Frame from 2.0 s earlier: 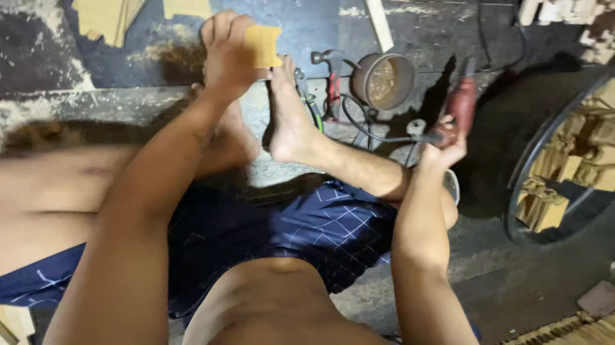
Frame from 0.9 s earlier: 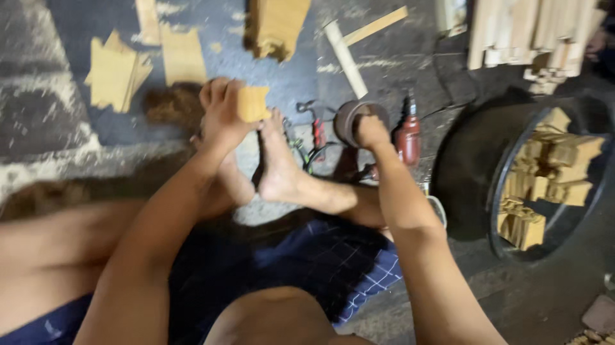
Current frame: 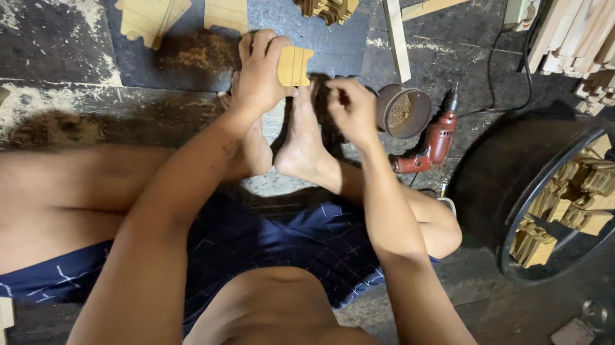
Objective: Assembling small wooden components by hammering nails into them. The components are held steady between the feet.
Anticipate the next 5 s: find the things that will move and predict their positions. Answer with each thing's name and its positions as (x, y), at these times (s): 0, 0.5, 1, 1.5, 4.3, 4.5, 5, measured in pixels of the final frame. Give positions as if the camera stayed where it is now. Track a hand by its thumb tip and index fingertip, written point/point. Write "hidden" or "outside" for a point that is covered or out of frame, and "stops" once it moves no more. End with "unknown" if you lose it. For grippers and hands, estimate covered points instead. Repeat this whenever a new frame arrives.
claw hammer with red and black handle: (352, 105) (352, 105) (352, 105) (353, 103) (324, 107) (327, 105) (317, 108)
left hand: (299, 93)/(287, 46) (291, 80)/(287, 43) (294, 74)/(288, 43) (300, 86)/(286, 45) (301, 80)/(295, 47) (298, 71)/(291, 46) (299, 74)/(282, 44)
right hand: (334, 94)/(327, 85) (305, 80)/(309, 78) (303, 83)/(303, 79) (340, 121)/(359, 113) (311, 128)/(325, 114) (313, 128)/(328, 118) (311, 129)/(318, 108)

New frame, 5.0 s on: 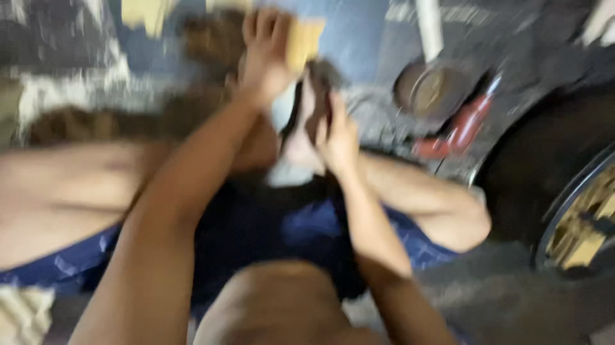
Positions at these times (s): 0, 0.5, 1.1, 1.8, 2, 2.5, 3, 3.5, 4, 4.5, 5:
claw hammer with red and black handle: (325, 96) (380, 111) (354, 121) stops
grooved yellow wooden assembly: (302, 41) (290, 45) (291, 44) (169, 72) (214, 60) (289, 42) (294, 45) (295, 45) (294, 45) (291, 40) (291, 41)
left hand: (312, 56)/(292, 23) (271, 73)/(262, 46) (271, 68)/(259, 56) (152, 105)/(153, 94) unknown
right hand: (325, 116)/(333, 93) (371, 115)/(386, 91) (427, 83)/(430, 84) (346, 63)/(341, 52) (349, 73)/(345, 68) (435, 95)/(439, 89) (443, 99)/(445, 92) (441, 90)/(442, 95) (441, 92)/(447, 99) (304, 65)/(304, 69) (300, 58)/(300, 61)

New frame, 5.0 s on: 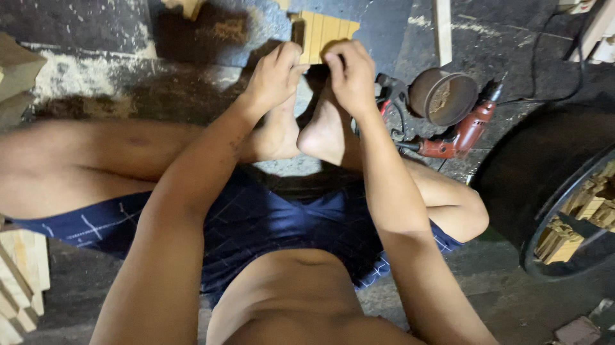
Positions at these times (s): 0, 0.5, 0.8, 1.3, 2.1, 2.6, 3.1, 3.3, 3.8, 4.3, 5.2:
red electric drill: (473, 127) (473, 127) (491, 138) (607, 203) hidden (149, 71) (229, 69) (261, 70) (304, 77) (321, 77) (520, 135)
grooved yellow wooden assembly: (321, 36) (321, 32) (323, 36) (320, 34) (327, 37) (327, 37) (329, 39) (329, 39) (330, 38) (317, 40) (302, 25)
left hand: (305, 67)/(295, 56) (303, 60)/(289, 56) (302, 62)/(287, 60) (297, 61)/(289, 59) (309, 66)/(300, 52) (311, 66)/(300, 55) (309, 65)/(300, 56) (311, 67)/(300, 57) (311, 65)/(301, 52) (299, 69)/(290, 58) (280, 55)/(274, 49)
right hand: (333, 53)/(332, 56) (490, 115)/(497, 128) (453, 126)/(447, 130) (532, 188)/(546, 165) (414, 126)/(450, 70) (408, 128)/(443, 71) (409, 127)/(441, 71) (407, 129)/(440, 74) (396, 130)/(426, 78) (382, 126)/(407, 73) (494, 154)/(490, 142)

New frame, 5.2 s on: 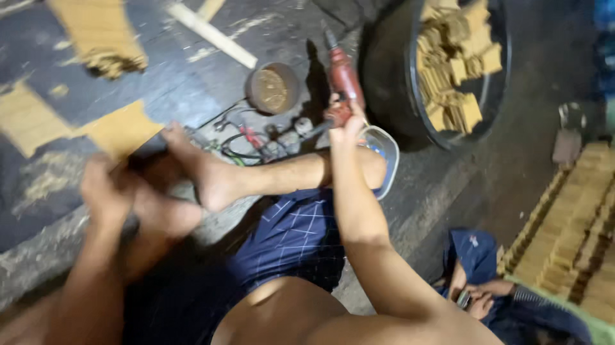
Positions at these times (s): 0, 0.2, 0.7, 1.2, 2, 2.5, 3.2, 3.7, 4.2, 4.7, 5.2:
red electric drill: (344, 79) (336, 93) (327, 90) (332, 93) stops
left hand: (122, 166)/(115, 165) (111, 163)/(102, 171) (114, 162)/(113, 163) (132, 159)/(116, 155) (134, 153)/(122, 158) (134, 154)/(122, 158) (138, 152)/(126, 158) (138, 153)/(124, 158) (140, 153)/(126, 159) (139, 153)/(125, 158) (127, 163)/(124, 158)
right hand: (351, 99)/(342, 93) (342, 106)/(333, 102) (330, 104)/(333, 104) (274, 86)/(274, 89) (254, 82)/(255, 78) (140, 142)/(141, 132) (132, 146)/(143, 143) (134, 145)/(148, 144) (136, 144)/(148, 142) (134, 153)/(145, 155) (245, 132)/(249, 123)

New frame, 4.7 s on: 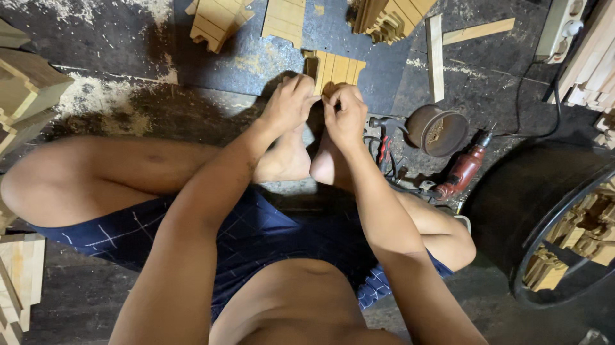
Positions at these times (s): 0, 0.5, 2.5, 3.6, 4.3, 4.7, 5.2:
claw hammer with red and black handle: (383, 147) (390, 142) (369, 133) (367, 123) (357, 130) (347, 121) (341, 125)
grooved yellow wooden assembly: (334, 72) (327, 75) (298, 71) (332, 75) stops
left hand: (319, 96)/(307, 92) (302, 95)/(302, 89) (280, 83)/(260, 89) (313, 97)/(307, 87) (307, 99)/(305, 89) (308, 100)/(308, 86) (305, 101)/(309, 86)
right hand: (324, 97)/(334, 106) (386, 143)/(394, 138) (354, 149)/(365, 126) (351, 136)/(371, 112) (337, 142)/(351, 135) (336, 139)/(348, 125) (332, 141)/(344, 128)

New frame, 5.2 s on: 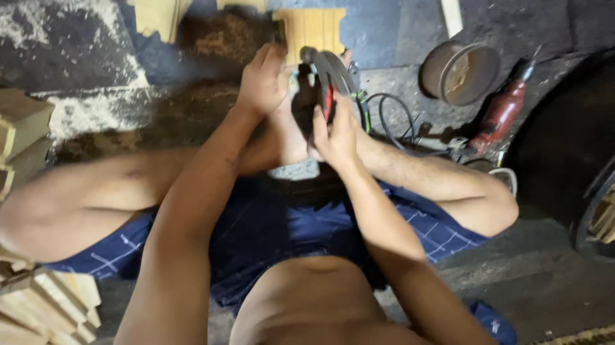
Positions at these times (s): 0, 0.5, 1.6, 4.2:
claw hammer with red and black handle: (331, 92) (336, 91) (364, 100) (341, 106)
left hand: (287, 72)/(287, 53) (288, 66)/(286, 51) (293, 67)/(284, 62) (303, 4)/(287, 23)
right hand: (322, 112)/(335, 94) (327, 110)/(342, 93) (344, 116)/(376, 91) (323, 111)/(334, 92)

